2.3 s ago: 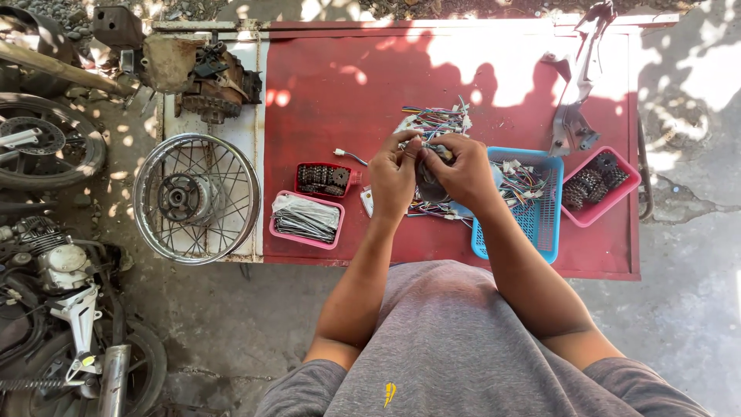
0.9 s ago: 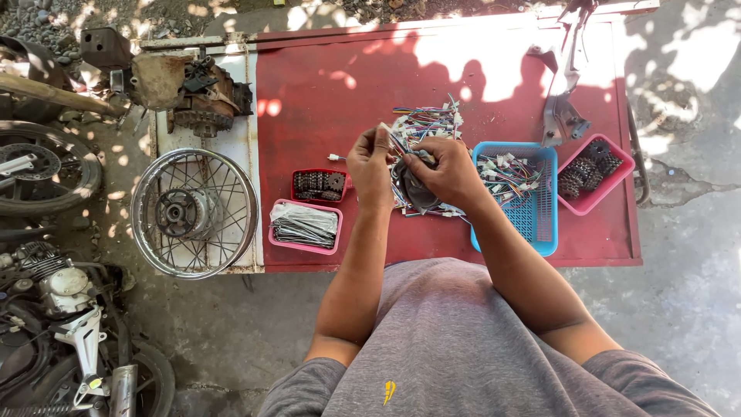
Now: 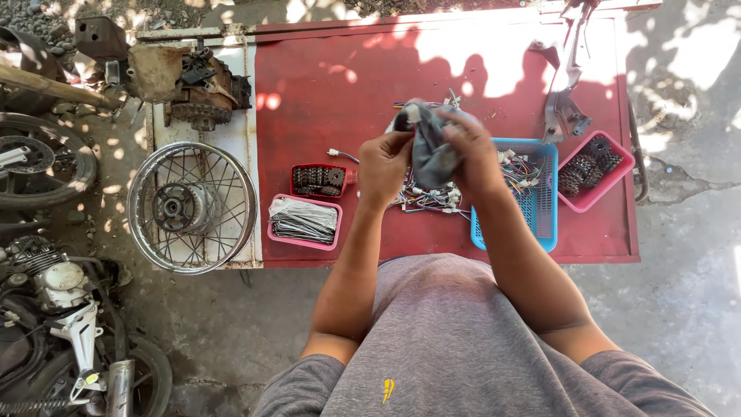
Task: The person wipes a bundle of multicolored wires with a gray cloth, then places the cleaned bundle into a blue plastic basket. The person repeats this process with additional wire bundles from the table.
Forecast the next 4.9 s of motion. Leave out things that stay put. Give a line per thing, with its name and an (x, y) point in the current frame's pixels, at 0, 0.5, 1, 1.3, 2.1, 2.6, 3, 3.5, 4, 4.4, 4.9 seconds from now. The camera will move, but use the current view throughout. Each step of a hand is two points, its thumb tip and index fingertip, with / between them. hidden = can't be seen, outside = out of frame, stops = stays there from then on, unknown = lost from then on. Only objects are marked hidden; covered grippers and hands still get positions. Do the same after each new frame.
gray cloth: (430, 146) (424, 171) (424, 177) (411, 185) (426, 142) (406, 179) (431, 170) (417, 171) (411, 177) (411, 187) (428, 189)
multicolored wire bundle with white connectors: (412, 125) (424, 139) (421, 144) (397, 144) (409, 128) (391, 142) (378, 148) (405, 132) (404, 138) (388, 142) (379, 154)
left hand: (419, 141)/(423, 140) (388, 130)/(393, 128) (416, 131)/(426, 132) (375, 120)/(387, 122) (415, 129)/(413, 124) (376, 124)/(381, 122) (353, 118)/(359, 115) (411, 133)/(409, 126) (401, 132)/(405, 131) (369, 122)/(376, 120) (354, 125)/(359, 121)
right hand: (442, 133)/(434, 115) (418, 154)/(422, 156) (417, 157)/(420, 164) (407, 164)/(413, 174) (412, 142)/(412, 129) (402, 160)/(412, 168) (428, 154)/(434, 158) (408, 147)/(411, 142) (407, 157)/(416, 168) (404, 170)/(416, 180) (420, 165)/(427, 173)

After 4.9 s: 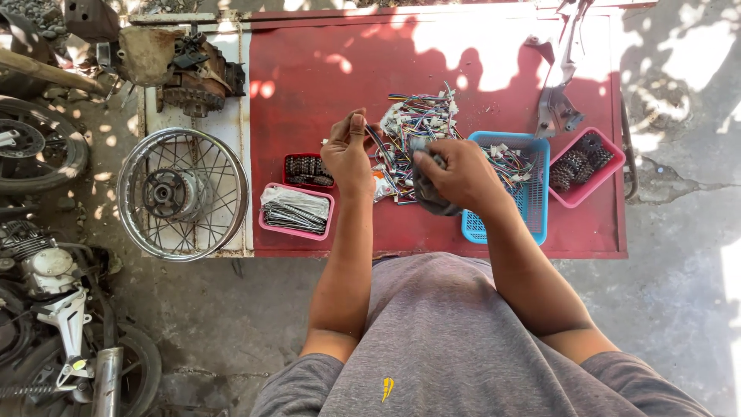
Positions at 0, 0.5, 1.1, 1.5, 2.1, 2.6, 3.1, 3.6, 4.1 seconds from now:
gray cloth: (431, 185) (408, 178) (418, 202) (433, 179) (446, 179) (459, 188) (463, 191) (459, 166) (442, 179)
multicolored wire bundle with white connectors: (381, 148) (399, 137) (362, 155) (409, 159) (428, 152) (443, 154) (447, 160) (443, 156) (428, 151)
left hand: (356, 118)/(361, 114) (396, 129)/(401, 128) (332, 121)/(338, 117) (400, 140)/(410, 137) (435, 161)/(426, 145) (449, 166)/(437, 155) (449, 171)/(437, 157) (442, 163)/(431, 151) (432, 165)/(427, 148)
right hand: (423, 160)/(430, 168) (401, 148)/(404, 157) (407, 184)/(418, 190) (438, 148)/(432, 160) (439, 145)/(434, 133) (452, 147)/(455, 158) (462, 168)/(452, 158) (468, 143)/(460, 131) (436, 153)/(433, 142)

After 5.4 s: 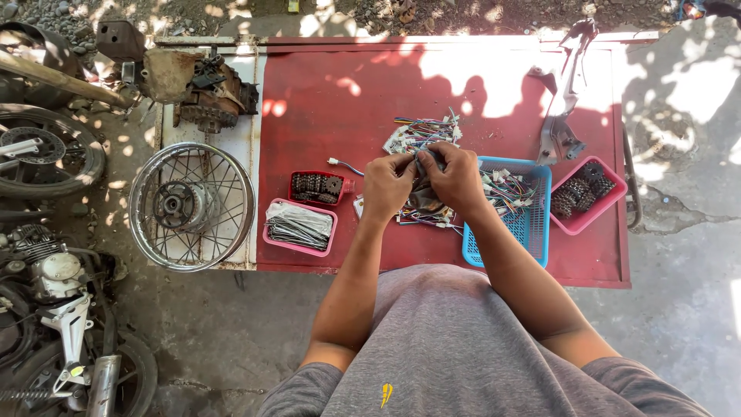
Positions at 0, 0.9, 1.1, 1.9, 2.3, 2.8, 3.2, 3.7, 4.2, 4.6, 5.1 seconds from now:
gray cloth: (425, 183) (431, 182) (439, 170) (434, 186) (434, 187) (427, 197) (425, 189) (420, 191) (432, 179) (430, 189) (442, 199)
multicolored wire bundle with white connectors: (417, 156) (425, 150) (428, 145) (427, 157) (424, 161) (420, 159) (420, 160) (412, 159) (425, 157) (423, 164) (432, 162)
left hand: (413, 166)/(420, 161) (420, 161)/(424, 157) (413, 159)/(416, 154) (424, 165)/(425, 165) (418, 171)/(418, 166) (417, 172)/(418, 164) (418, 165)/(420, 167) (411, 166)/(413, 165) (417, 167)/(421, 171) (423, 171)/(429, 173) (427, 166)/(436, 176)
right hand: (420, 154)/(424, 151) (437, 148)/(433, 144) (452, 133)/(443, 132) (438, 153)/(436, 148) (438, 146)/(437, 143) (424, 157)/(422, 157) (429, 152)/(428, 155) (418, 154)/(420, 146) (442, 142)/(437, 138) (427, 156)/(427, 155) (436, 160)/(433, 151)

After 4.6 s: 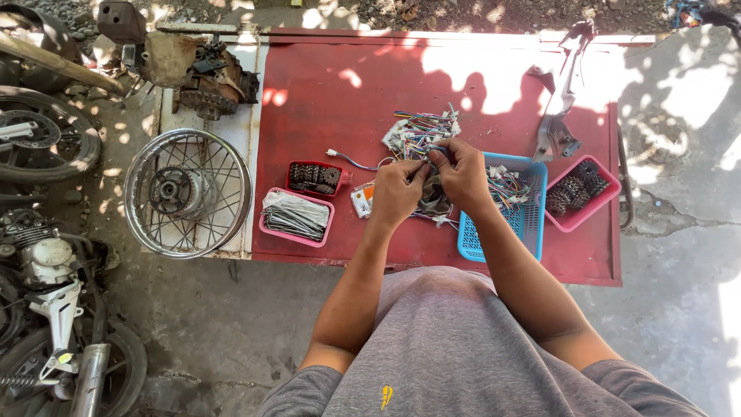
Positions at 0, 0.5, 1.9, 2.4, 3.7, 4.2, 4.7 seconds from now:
gray cloth: (433, 185) (446, 196) (440, 190) (444, 188) (449, 192) (452, 215) (498, 249)
multicolored wire bundle with white connectors: (427, 160) (437, 158) (438, 154) (436, 160) (438, 147) (458, 168) (485, 209)
left hand: (428, 166)/(434, 168) (433, 162)/(441, 173) (435, 163)/(434, 166) (436, 157)/(444, 169) (411, 145)/(428, 158) (452, 164)/(454, 180) (485, 200)/(481, 201)
right hand: (431, 152)/(431, 150) (441, 156)/(438, 147) (447, 156)/(441, 154) (439, 158)/(439, 150) (467, 146)/(453, 147) (449, 168)/(444, 172) (483, 220)/(485, 225)

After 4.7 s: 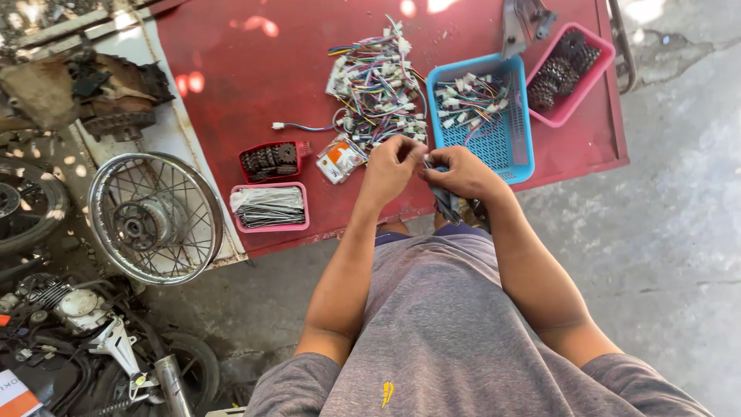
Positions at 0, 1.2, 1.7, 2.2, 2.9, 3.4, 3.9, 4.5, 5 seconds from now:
gray cloth: (452, 204) (470, 182) (430, 183) (430, 184) (450, 169) (467, 120) (491, 143) (466, 126) (441, 132)
multicolored wire bundle with white connectors: (426, 160) hidden hidden (416, 175) (430, 163) hidden hidden hidden hidden
left hand: (424, 150)/(420, 150) (447, 163)/(450, 163) (417, 178)/(416, 173) (420, 177)/(415, 170) (436, 164)/(432, 161) (455, 152)/(461, 147) (471, 154)/(478, 145) (449, 145)/(460, 146) (432, 146)/(438, 147)
right hand: (427, 176)/(432, 179) (478, 148)/(467, 155) (431, 176)/(433, 157) (430, 173)/(432, 163) (451, 161)/(445, 142) (527, 98)/(481, 91) (530, 115)/(505, 125) (454, 129)/(469, 105) (432, 127)/(444, 112)

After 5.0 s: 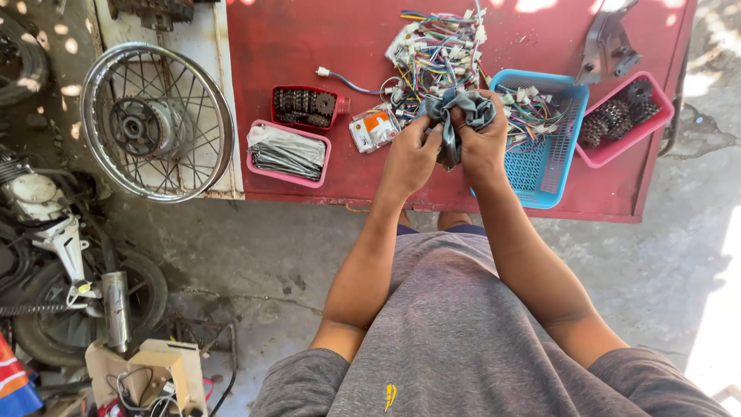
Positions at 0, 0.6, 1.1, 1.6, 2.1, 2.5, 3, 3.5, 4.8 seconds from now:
gray cloth: (454, 118) (438, 126) (438, 115) (481, 101) (462, 124) (465, 124) (414, 133) (421, 121) (482, 142)
multicolored wire bundle with white connectors: hidden hidden hidden hidden hidden hidden hidden (389, 129) (453, 140)
left hand: (438, 130)/(444, 136) (425, 125)/(429, 145) (432, 117)/(433, 131) (477, 113)/(483, 110) (449, 142)/(464, 140) (439, 149)/(448, 147) (398, 151)/(409, 158) (388, 143)/(392, 141) (433, 132)/(442, 158)
right hand: (446, 108)/(464, 95) (427, 112)/(440, 110) (438, 104)/(438, 97) (514, 73)/(491, 104) (465, 108)/(461, 110) (488, 118)/(487, 100) (400, 131)/(410, 121) (429, 108)/(437, 96) (505, 113)/(487, 123)

